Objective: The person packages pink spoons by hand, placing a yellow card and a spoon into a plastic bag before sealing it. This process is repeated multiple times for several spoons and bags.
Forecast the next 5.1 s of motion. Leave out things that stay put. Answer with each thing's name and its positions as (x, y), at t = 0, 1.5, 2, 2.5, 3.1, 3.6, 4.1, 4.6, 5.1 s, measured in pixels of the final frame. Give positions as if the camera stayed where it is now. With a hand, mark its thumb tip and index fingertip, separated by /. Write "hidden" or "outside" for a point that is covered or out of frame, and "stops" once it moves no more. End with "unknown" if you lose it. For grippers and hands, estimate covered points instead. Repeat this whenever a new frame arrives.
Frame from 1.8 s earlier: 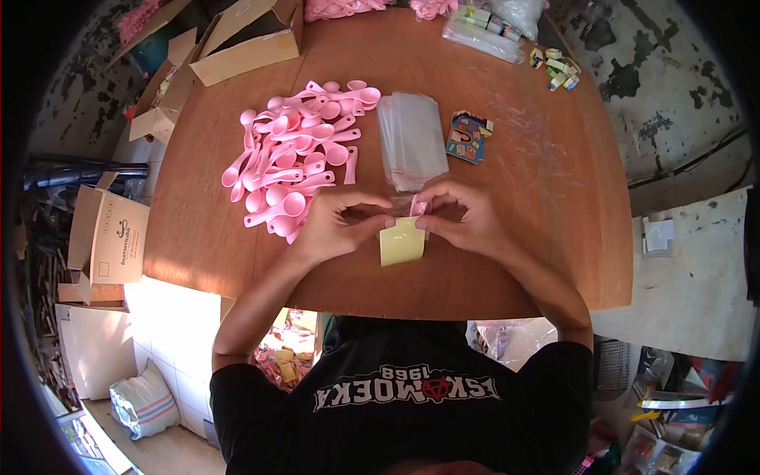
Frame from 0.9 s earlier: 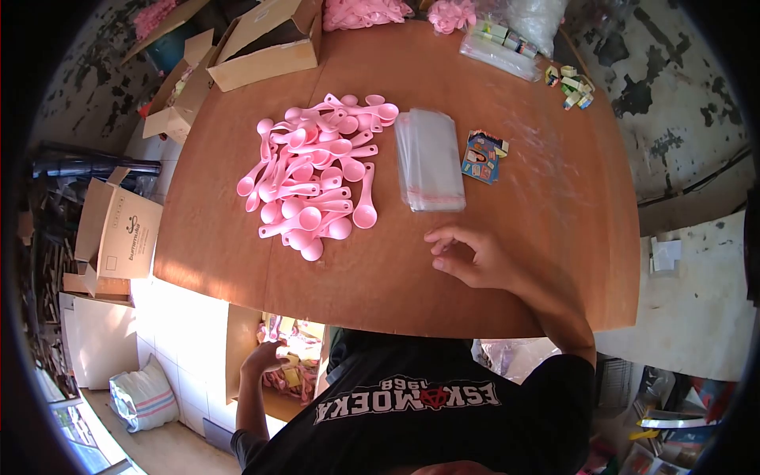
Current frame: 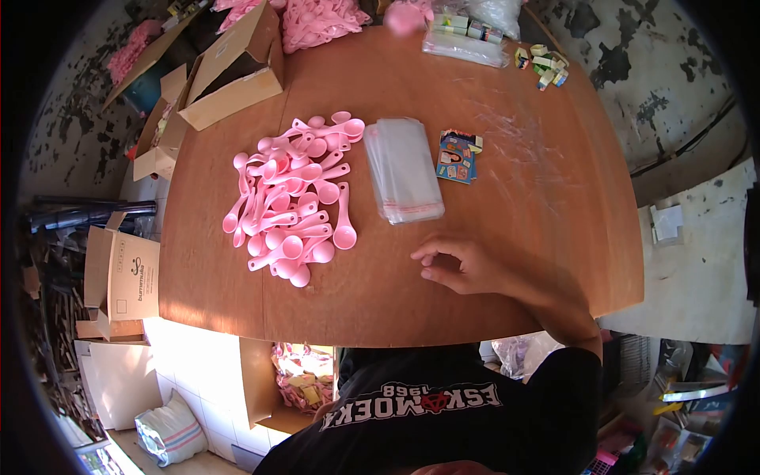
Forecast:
clear plastic bag: hidden hidden (393, 170) (400, 173) (392, 183) (368, 197) (387, 241) stops
yellow card with blue printed front: (457, 159) (457, 159) (457, 159) (457, 159) (457, 159) (452, 164) (409, 184) (397, 221) (379, 258)
left hand: (338, 377)/(337, 382) (340, 388)/(358, 380) (368, 214)/(386, 203) (381, 225)/(399, 206) (392, 221)/(402, 206) (371, 186)/(378, 180) (394, 226)/(399, 221) (399, 232)/(401, 223) (401, 230)/(409, 210)
right hand: (426, 273)/(419, 258) (413, 201)/(415, 192) (414, 200)/(418, 196) (423, 184)/(424, 184) (412, 219)/(414, 215) (463, 177)/(468, 168) (455, 172)/(456, 163) (430, 204)/(427, 195) (412, 240)/(400, 222)

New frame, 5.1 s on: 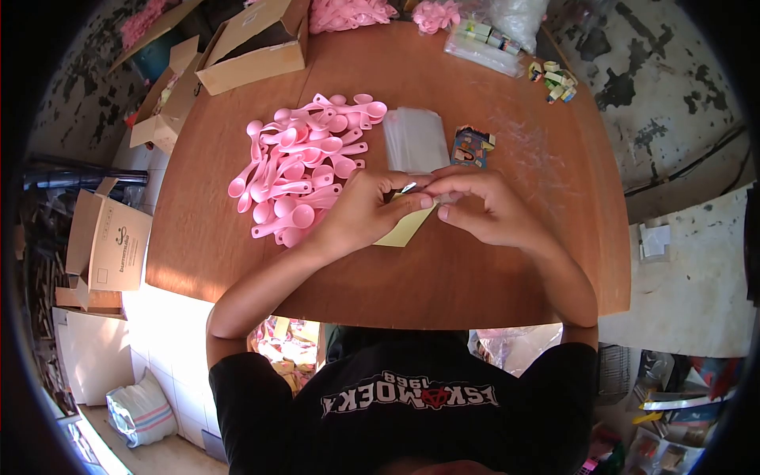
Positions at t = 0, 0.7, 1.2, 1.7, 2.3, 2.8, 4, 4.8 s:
clear plastic bag: (410, 216) (376, 236) (369, 240) (385, 242) (393, 249) (401, 262) (422, 252) (438, 179)
yellow card with blue printed front: (405, 226) (365, 261) (360, 268) (377, 266) (390, 266) (393, 286) (416, 283) hidden
pink plastic spoon: (361, 109) (361, 109) (345, 108) (431, 141) (402, 208) (411, 252) (423, 250) hidden
left hand: (426, 203)/(433, 187) (380, 248)/(371, 230) (378, 251)/(368, 230) (394, 251)/(386, 232) (396, 234)/(399, 215) (403, 239)/(412, 218) (400, 231)/(409, 200) (425, 225)/(401, 144)
right hand: (438, 212)/(429, 193) (397, 137)/(384, 130) (360, 113)/(351, 105) (436, 139)/(458, 95) (407, 206)/(411, 172) (426, 218)/(427, 210) (536, 146)/(533, 137) (460, 173)/(454, 124)

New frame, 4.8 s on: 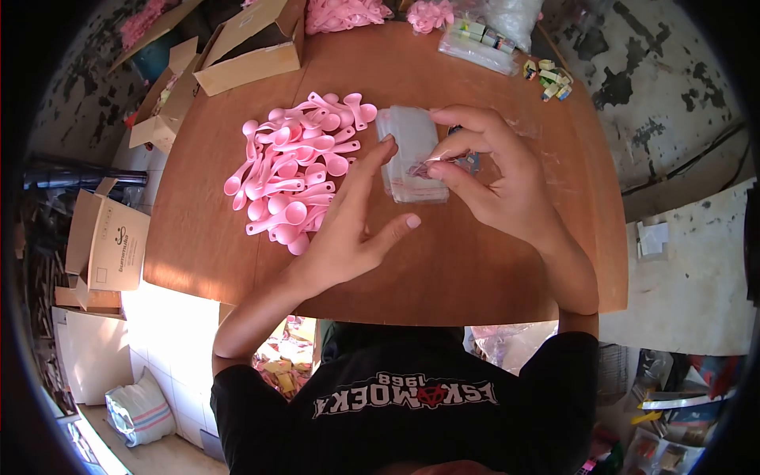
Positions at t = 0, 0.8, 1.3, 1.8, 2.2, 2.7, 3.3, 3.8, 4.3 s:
clear plastic bag: (419, 171) (412, 222) (411, 214) (408, 215) (408, 221) (404, 219) (309, 276) (233, 335) hidden
yellow card with blue printed front: hidden (411, 235) (409, 225) (407, 225) (407, 228) (404, 227) (312, 287) (232, 337) hidden
pink plastic spoon: hidden (421, 208) (420, 202) (418, 199) (418, 202) (415, 200) (309, 266) hidden hidden
left hand: (411, 219)/(387, 139) (421, 218)/(417, 172) (398, 191)/(402, 187) (389, 188)/(396, 180) (378, 198)/(398, 192) (389, 199)/(395, 192) (293, 286)/(296, 248) (229, 339)/(233, 339) (221, 339)/(221, 350)
right hand: (443, 166)/(434, 116) (430, 212)/(422, 189) (433, 197)/(428, 189) (434, 193)/(431, 186) (439, 202)/(430, 197) (430, 213)/(426, 201) (430, 225)/(426, 202) (422, 217)/(419, 187) (421, 219)/(422, 186)

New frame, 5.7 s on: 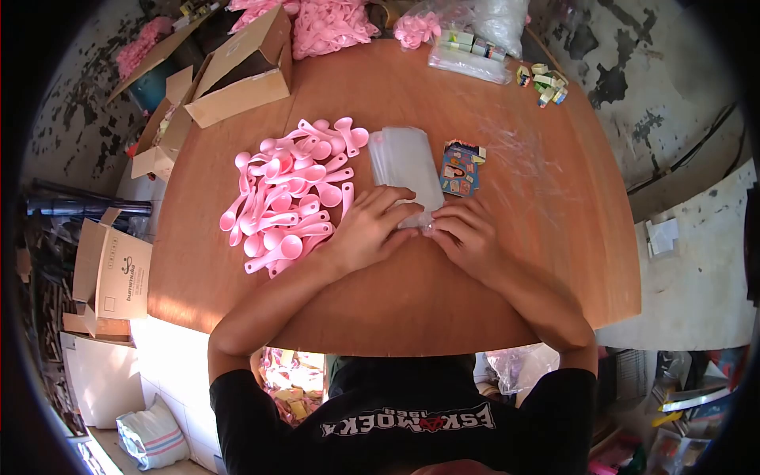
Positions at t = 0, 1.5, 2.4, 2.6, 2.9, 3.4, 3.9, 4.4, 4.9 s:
clear plastic bag: (406, 180) (402, 197) (408, 178) (409, 174) (411, 181) (406, 185) (406, 216) (350, 140) (342, 145)
yellow card with blue printed front: (461, 170) (460, 175) (486, 95) (463, 123) (438, 151) (407, 188) (392, 225) (343, 163) (331, 172)
pink plastic spoon: (347, 204) (347, 204) (347, 204) (347, 204) (347, 204) (347, 204) (347, 204) (347, 204) (342, 226)
left hand: (410, 232)/(417, 209) (395, 192)/(400, 184) (420, 161)/(423, 130) (420, 150)/(420, 118) (425, 155)/(427, 124) (424, 169)/(430, 148) (435, 190)/(443, 163) (360, 146)/(356, 99) (354, 147)/(353, 102)
right hand: (431, 229)/(438, 226) (467, 200)/(468, 192) (545, 99)/(535, 92) (512, 107)/(506, 102) (477, 129)/(472, 121) (443, 173)/(438, 159) (433, 217)/(428, 204) (392, 173)/(383, 146) (337, 221)/(342, 209)

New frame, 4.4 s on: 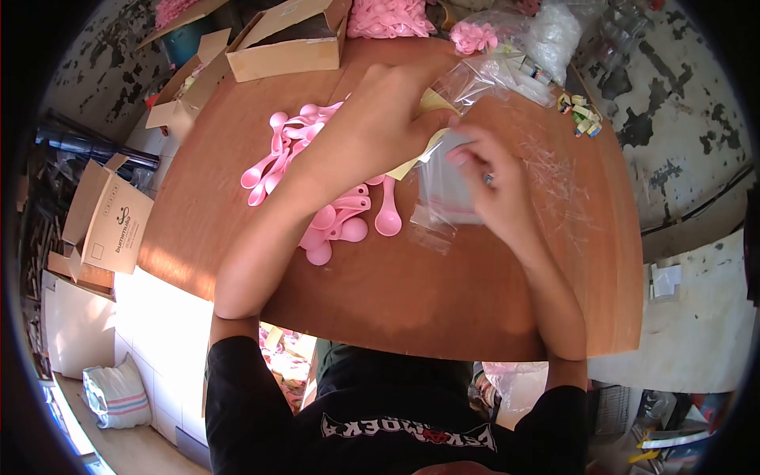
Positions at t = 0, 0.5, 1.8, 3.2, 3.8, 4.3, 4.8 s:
clear plastic bag: (439, 109) (434, 111) (479, 171) (479, 200) (515, 183) (479, 167) (482, 178)
yellow card with blue printed front: (419, 133) (408, 138) (465, 189) (467, 217) (503, 209) (462, 187) (465, 197)
pink plastic spoon: (388, 207) (385, 206) (509, 146) (505, 197) (534, 193) (506, 164) (513, 178)
thin clear adhesive backing strip: hidden hidden hidden hidden (603, 163) (584, 180) (600, 185)
left hand: (449, 118)/(456, 71) (447, 116)/(455, 73) (506, 186)/(512, 137) (496, 182)/(514, 163) (497, 155)/(523, 132) (481, 124)/(498, 94) (489, 141)/(511, 114)
right hand: (461, 158)/(459, 129) (380, 199)/(387, 188) (534, 122)/(531, 111) (521, 161)/(528, 162) (655, 167)/(642, 162) (588, 182)/(586, 179) (626, 159)/(606, 158)

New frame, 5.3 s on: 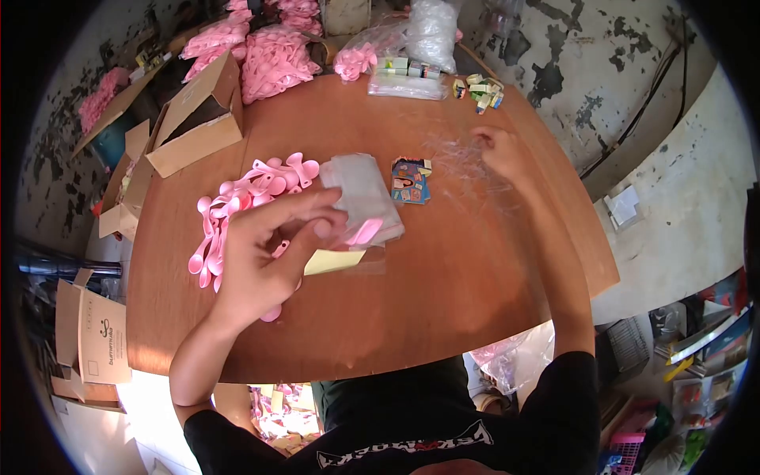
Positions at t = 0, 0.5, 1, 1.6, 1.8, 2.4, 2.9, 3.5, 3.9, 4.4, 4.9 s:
clear plastic bag: (341, 242) (288, 327) (342, 250) (387, 217) (403, 220) (359, 239) (372, 272) (377, 282) (379, 289) (379, 292) (374, 284)
yellow card with blue printed front: (332, 260) (334, 266) (336, 271) (380, 236) (404, 233) (359, 260) (373, 288) (379, 298) (381, 300) (380, 303) (375, 293)
pink plastic spoon: (361, 235) (299, 327) (362, 249) (406, 199) (410, 209) (373, 231) (384, 253) (387, 262) (388, 265) (387, 269) (385, 260)
left hand: (320, 227)/(334, 196) (267, 318)/(266, 295) (321, 231)/(325, 197) (350, 223)/(329, 161) (336, 229)/(310, 170) (373, 253)/(354, 195) (365, 256)/(363, 230) (354, 253)/(359, 243) (355, 265)/(362, 256) (356, 268)/(361, 261) (357, 264)/(356, 241)
right hand: (481, 143)/(475, 130) (388, 119)/(394, 116) (449, 140)/(444, 130) (413, 166)/(407, 162) (428, 168)/(424, 164) (376, 207)/(370, 195) (392, 239)/(383, 234) (400, 249)/(390, 245) (403, 257)/(393, 255) (402, 259)/(393, 258) (397, 273)/(389, 253)

